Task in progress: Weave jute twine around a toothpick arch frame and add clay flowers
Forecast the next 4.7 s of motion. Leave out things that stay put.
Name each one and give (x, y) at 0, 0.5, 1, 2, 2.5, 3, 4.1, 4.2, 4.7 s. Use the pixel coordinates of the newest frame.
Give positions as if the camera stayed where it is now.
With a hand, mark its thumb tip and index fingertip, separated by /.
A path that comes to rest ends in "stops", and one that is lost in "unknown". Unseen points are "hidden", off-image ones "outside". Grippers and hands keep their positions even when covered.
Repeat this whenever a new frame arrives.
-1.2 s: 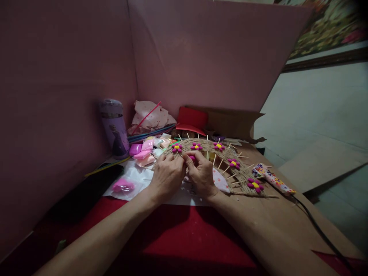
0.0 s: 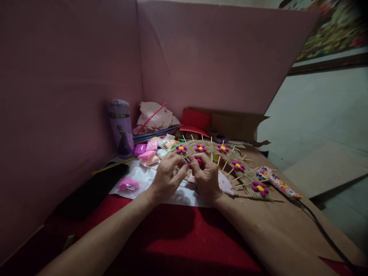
magenta clay lump: (198, 162) hidden hidden hidden hidden (195, 175) (196, 173) (196, 173) hidden
small magenta clay petal: (189, 166) (184, 159) (186, 162) (191, 169) (181, 161) (178, 160) (180, 162) stops
left hand: (187, 165)/(186, 170) (185, 157)/(183, 165) (186, 159)/(183, 167) (193, 169)/(188, 167) (181, 154)/(182, 164) (179, 156)/(181, 158) (182, 161)/(183, 154) (183, 160)/(184, 156) (183, 158)/(181, 167)
right hand: (189, 158)/(190, 162) (190, 161)/(187, 152) (186, 167)/(181, 162) (198, 149)/(194, 158) (192, 155)/(186, 161) (192, 157)/(187, 174) (183, 165)/(182, 160) stops

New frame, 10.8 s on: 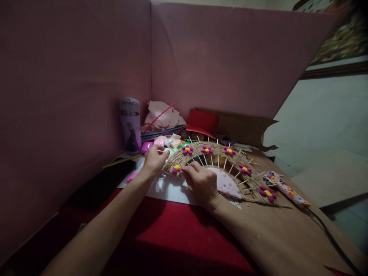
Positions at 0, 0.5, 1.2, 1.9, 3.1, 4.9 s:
right hand: (183, 170)/(183, 172) (183, 173)/(181, 174) (185, 178)/(179, 173) (186, 181)/(182, 174) (181, 176)/(184, 178) (195, 173)/(186, 162)

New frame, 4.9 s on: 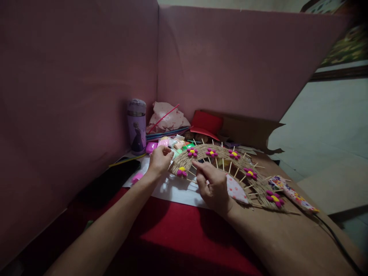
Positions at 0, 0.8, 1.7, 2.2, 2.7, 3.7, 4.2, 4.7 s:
magenta clay lump: hidden (202, 167) (194, 160) (196, 163) (197, 163) (194, 162) (194, 165) (193, 167)
left hand: (173, 153)/(172, 152) (201, 162)/(196, 172) (193, 153)/(193, 161) (198, 165)/(195, 167) (197, 164)/(193, 166) (199, 164)/(195, 157) (185, 148)/(184, 148) (174, 149)/(169, 147)
right hand: (199, 174)/(190, 163) (197, 169)/(197, 162) (198, 168)/(197, 162) (199, 168)/(195, 159) (198, 168)/(192, 158) (200, 164)/(196, 159) (204, 159)/(203, 159) (195, 170)/(191, 167)

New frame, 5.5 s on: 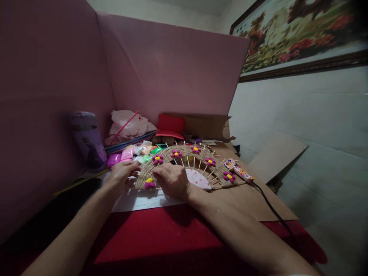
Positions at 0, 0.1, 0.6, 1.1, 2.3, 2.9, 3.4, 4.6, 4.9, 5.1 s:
jute-woven arch frame with clay flowers: (187, 166) (187, 166) (187, 165) (185, 164) (177, 161) (176, 154) (173, 153) (174, 147) stops
magenta clay lump: hidden hidden hidden (160, 164) hidden hidden (188, 147) (167, 172) stops
left hand: (144, 162)/(141, 165) (144, 161)/(140, 164) (145, 163)/(144, 165) (142, 162)/(141, 166) (136, 159)/(135, 163) (136, 160)/(137, 162) (138, 158)/(137, 159) (133, 155)/(129, 149) (154, 169)/(158, 163) (169, 172)/(171, 178)
right hand: (155, 176)/(153, 175) (154, 175)/(153, 175) (154, 176)/(154, 176) (161, 165)/(158, 165) unknown

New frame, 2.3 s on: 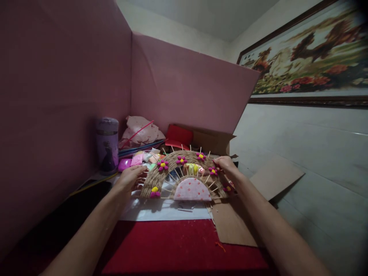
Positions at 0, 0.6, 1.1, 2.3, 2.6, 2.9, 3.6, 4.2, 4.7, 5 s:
jute-woven arch frame with clay flowers: (189, 175) (184, 165) (185, 166) (188, 161) stops
magenta clay lump: hidden hidden (200, 162) (178, 184) (180, 185) (179, 185) (178, 186) (177, 183) (176, 187) (179, 189)
left hand: (150, 167)/(147, 171) (148, 167)/(149, 169) (151, 166)/(150, 167) (149, 163)/(146, 158) (169, 181)/(173, 175) (183, 185)/(182, 191) (177, 179)/(178, 195) (176, 179)/(174, 188) (178, 185)/(177, 185) (180, 184)/(177, 193)

